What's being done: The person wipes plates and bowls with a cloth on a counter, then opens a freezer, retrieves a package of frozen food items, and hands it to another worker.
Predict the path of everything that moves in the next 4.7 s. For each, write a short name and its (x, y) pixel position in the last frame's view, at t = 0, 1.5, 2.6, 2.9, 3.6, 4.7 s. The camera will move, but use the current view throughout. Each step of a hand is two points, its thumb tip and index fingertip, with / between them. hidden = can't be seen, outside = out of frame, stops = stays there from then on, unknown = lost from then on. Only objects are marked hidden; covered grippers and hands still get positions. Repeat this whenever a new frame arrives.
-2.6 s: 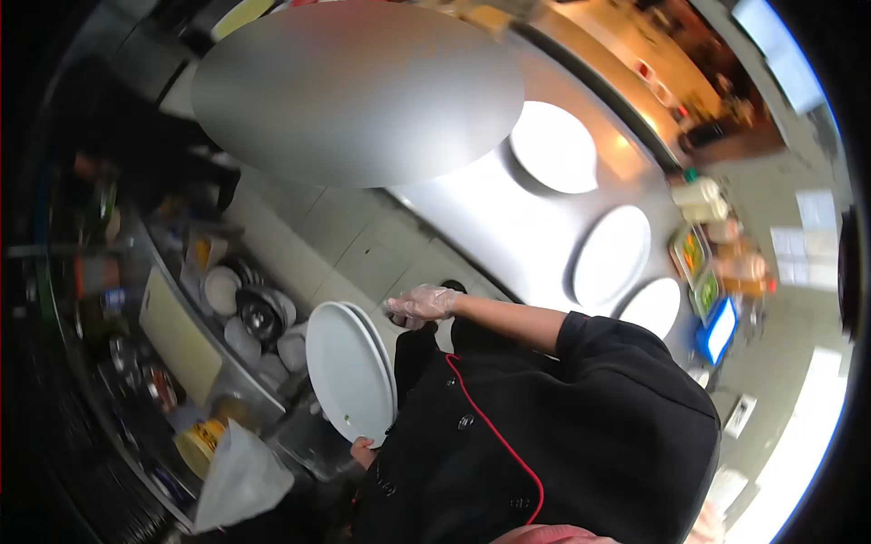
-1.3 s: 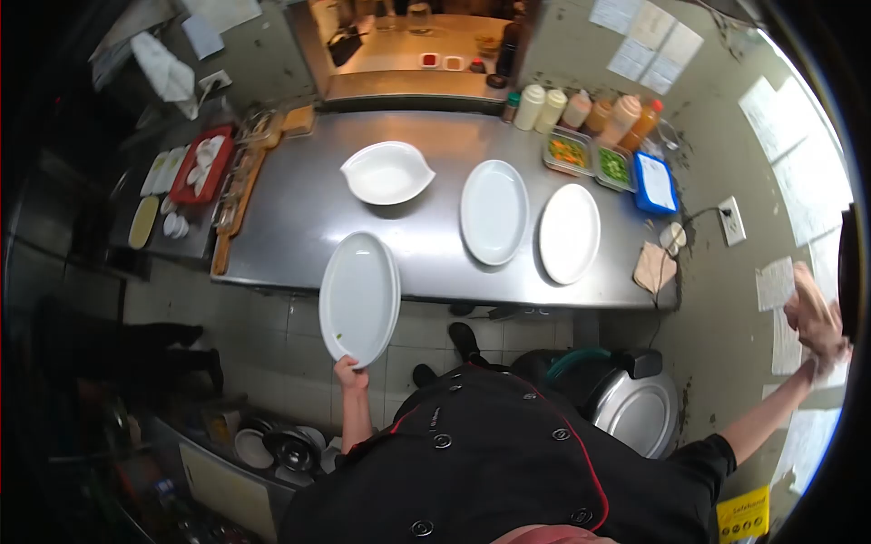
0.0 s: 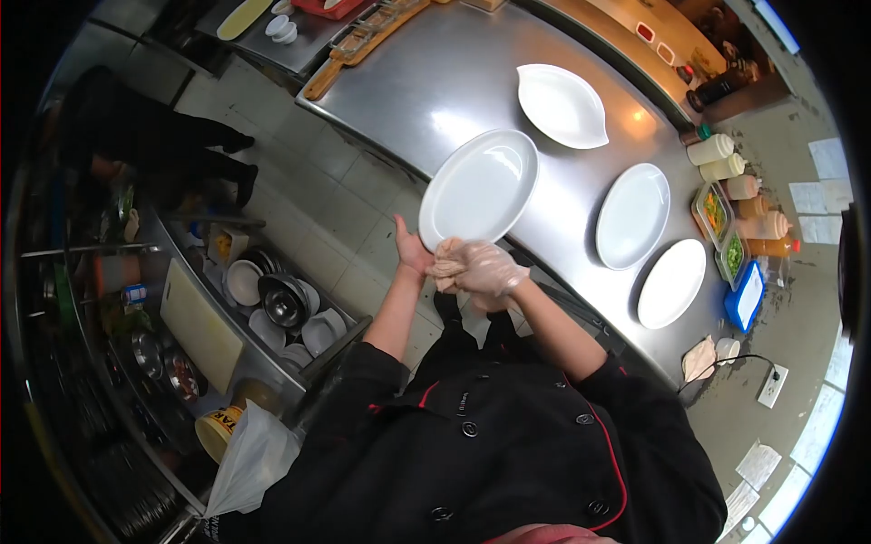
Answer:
white oval plate: (478, 190) (467, 171) (469, 122) (470, 107) (447, 10) (415, 22)
white oval plate: hidden hidden hidden hidden (427, 91) (478, 130)
peach cloth: (452, 268) (477, 170) (518, 126) (538, 108) (401, 46) (442, 87)
left hand: (397, 211)/(446, 209) (413, 194)/(414, 184) (465, 195)/(461, 163) (464, 174)/(469, 151) (451, 61)/(451, 41) (403, 152)/(450, 166)
right hand: (455, 278)/(442, 267) (475, 149)/(482, 116) (525, 150)/(515, 146) (564, 158)/(568, 141) (423, 46)/(414, 54) (449, 128)/(454, 105)

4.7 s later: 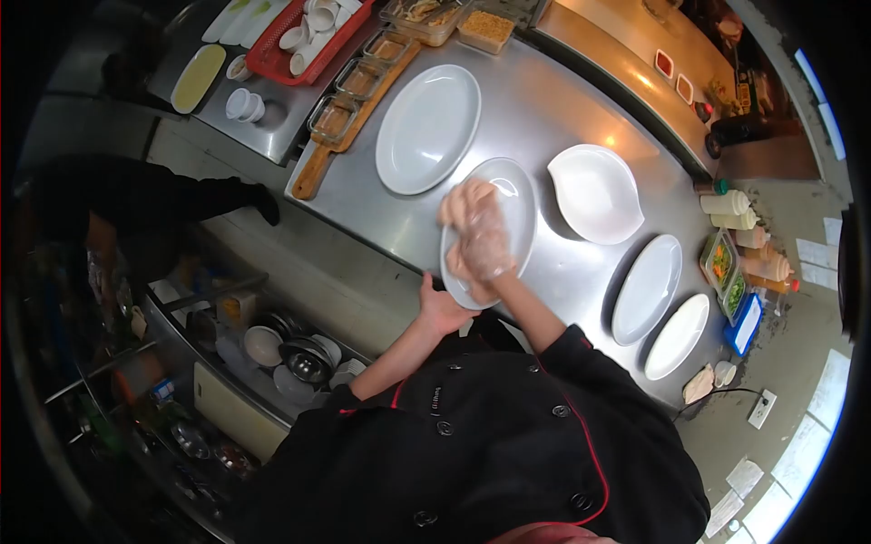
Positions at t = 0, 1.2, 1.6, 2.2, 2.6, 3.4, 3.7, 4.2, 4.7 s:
white oval plate: (498, 228) (480, 225) (486, 217) (487, 221) (519, 270) (455, 171) (435, 155) (430, 123) (414, 131)
peach cloth: (467, 220) (476, 309) (478, 260) (553, 314) (549, 203) (467, 244) (459, 244) (525, 293) (469, 343)
left hand: (424, 271)/(473, 274) (442, 242)/(434, 235) (439, 226)/(435, 217) (476, 283)/(489, 261) (516, 304)/(507, 297) (438, 219)/(437, 199) (426, 212)/(433, 190) (424, 191)/(428, 170) (410, 322)/(396, 307)
right hand: (469, 237)/(472, 208) (469, 284)/(469, 265) (464, 262)/(458, 234) (560, 305)/(556, 285) (552, 229)/(555, 198) (456, 189)/(451, 215) (436, 190)/(432, 212) (532, 271)/(522, 282) (493, 309)/(493, 313)

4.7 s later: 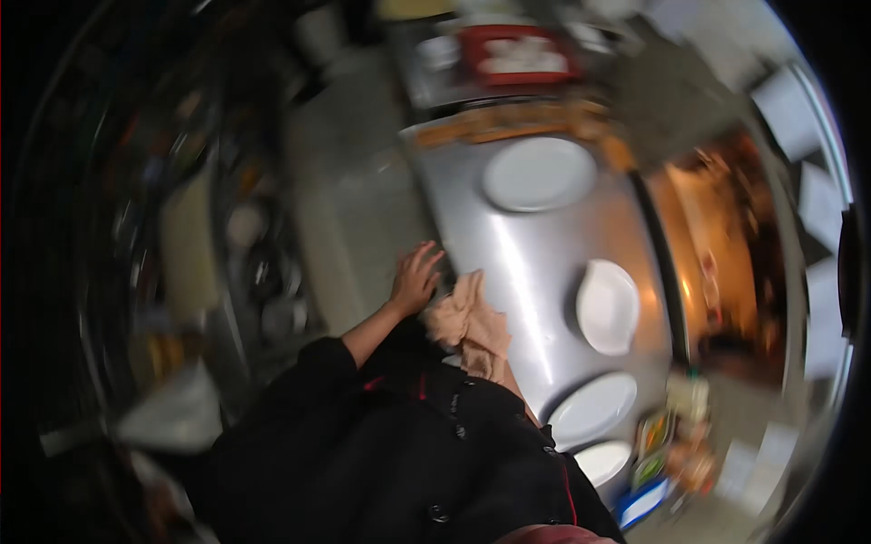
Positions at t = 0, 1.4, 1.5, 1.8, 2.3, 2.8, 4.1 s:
peach cloth: (470, 324) (411, 325) (411, 325) (398, 306) (366, 223) (417, 199) (426, 318)
white leaf-shaped bowl: hidden (293, 297) (289, 300) (280, 301) (320, 218) (348, 169) (447, 256)
left hand: (437, 274)/(439, 254) (285, 308)/(290, 315) (280, 312)/(284, 318) (274, 303)/(284, 309) (303, 226)/(307, 243) (284, 184)/(313, 179) (391, 249)/(426, 246)
right hand: (511, 309)/(504, 316) (397, 317)/(402, 322) (396, 317)/(402, 322) (380, 290)/(386, 288) (348, 198)/(357, 194) (415, 161)/(429, 157) (414, 314)/(421, 297)

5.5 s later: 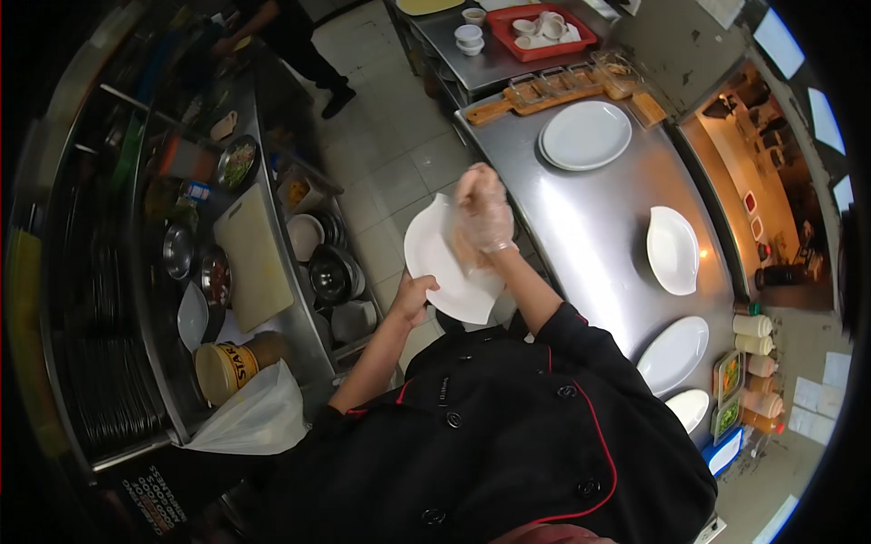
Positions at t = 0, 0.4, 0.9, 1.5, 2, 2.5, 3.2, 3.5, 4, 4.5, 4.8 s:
peach cloth: (471, 215) (446, 221) (456, 229) (463, 229) (458, 231) (455, 249) (458, 259) stops
white leaf-shaped bowl: (449, 261) (446, 271) (454, 274) (458, 272) (456, 275) (457, 285) (454, 292) (456, 288) stops
left hand: (435, 284)/(438, 257) (431, 290)/(434, 261) (442, 295)/(440, 264) (445, 292)/(447, 261) (446, 289)/(447, 260) (445, 296)/(436, 251) (443, 304)/(431, 255) (445, 302)/(433, 256) (447, 301)/(438, 258) stops
right hand: (465, 195)/(472, 188) (443, 238)/(448, 202) (437, 249)/(461, 212) (459, 223)/(469, 196) (449, 250)/(462, 203) (440, 250)/(448, 202) (443, 267)/(449, 212) stops

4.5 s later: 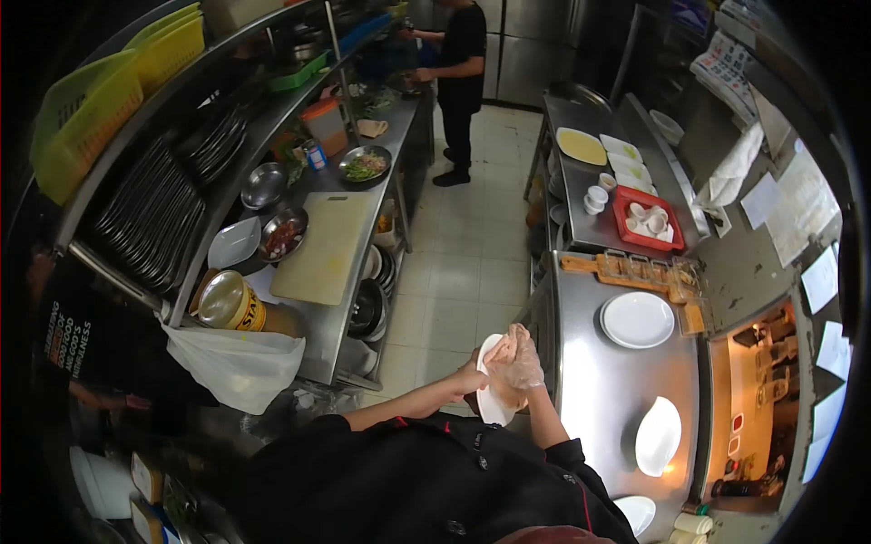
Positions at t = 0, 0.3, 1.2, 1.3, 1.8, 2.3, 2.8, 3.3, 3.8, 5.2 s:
peach cloth: (505, 362) (505, 365) (518, 346) (515, 342) (588, 329) (535, 309) (526, 355) (562, 382) (593, 407) (524, 404)
white leaf-shaped bowl: (494, 381) (495, 381) (505, 391) (505, 389) (498, 338) (504, 340) (518, 323) (562, 347) (587, 346) (533, 359)
left hand: (483, 386)/(489, 347) (486, 383)/(491, 346) (496, 381)/(513, 349) (495, 380)/(510, 352) (467, 352)/(483, 339) (489, 352)/(506, 322) (481, 344)/(498, 313) (525, 356)/(538, 342) (560, 369)/(567, 353) (519, 395)/(532, 363)
right hand: (493, 361)/(519, 326) (492, 360)/(520, 327) (509, 334)/(510, 320) (511, 326)/(511, 318) (596, 306)/(579, 295) (529, 289)/(555, 265) (520, 352)/(523, 349) (574, 368)/(572, 357) (594, 406)/(596, 391) (550, 364)/(536, 365)

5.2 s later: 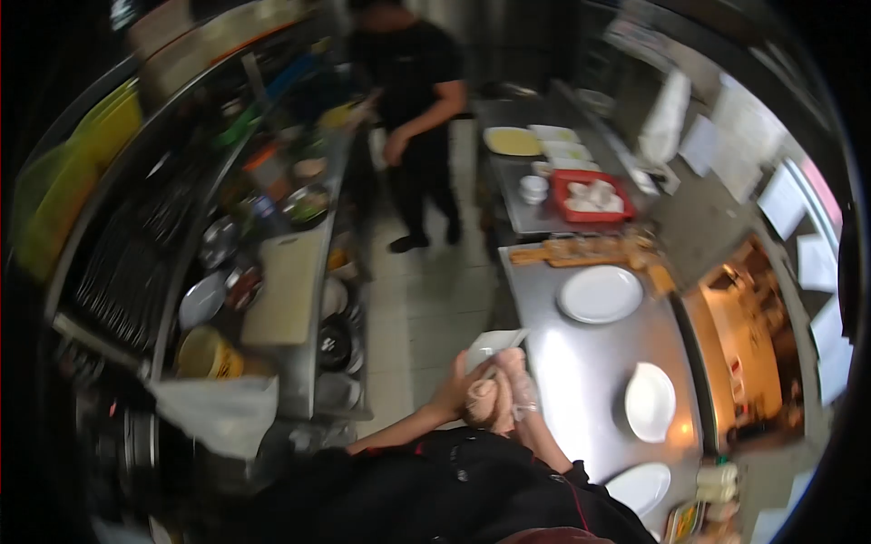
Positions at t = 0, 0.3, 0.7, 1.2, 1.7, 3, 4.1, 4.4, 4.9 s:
peach cloth: (490, 398) (487, 399) (494, 399) (496, 402) (490, 402) (476, 404) (470, 402) (469, 405) (478, 404)
white leaf-shaped bowl: (490, 354) (492, 351) (503, 356) (510, 359) (505, 361) hidden hidden hidden (485, 362)
left hand: (485, 391)/(490, 357) (483, 401)/(488, 360) (491, 406)/(496, 363) (492, 404)/(500, 368) (491, 418)/(495, 369) unknown
right hand: (504, 355)/(495, 359) (494, 359)/(492, 362) (505, 360)/(494, 358) (508, 361)/(495, 361) (504, 363)/(504, 366) (494, 363)/(488, 366) (487, 377)/(486, 365) (484, 380)/(480, 365) (483, 381)/(478, 365)

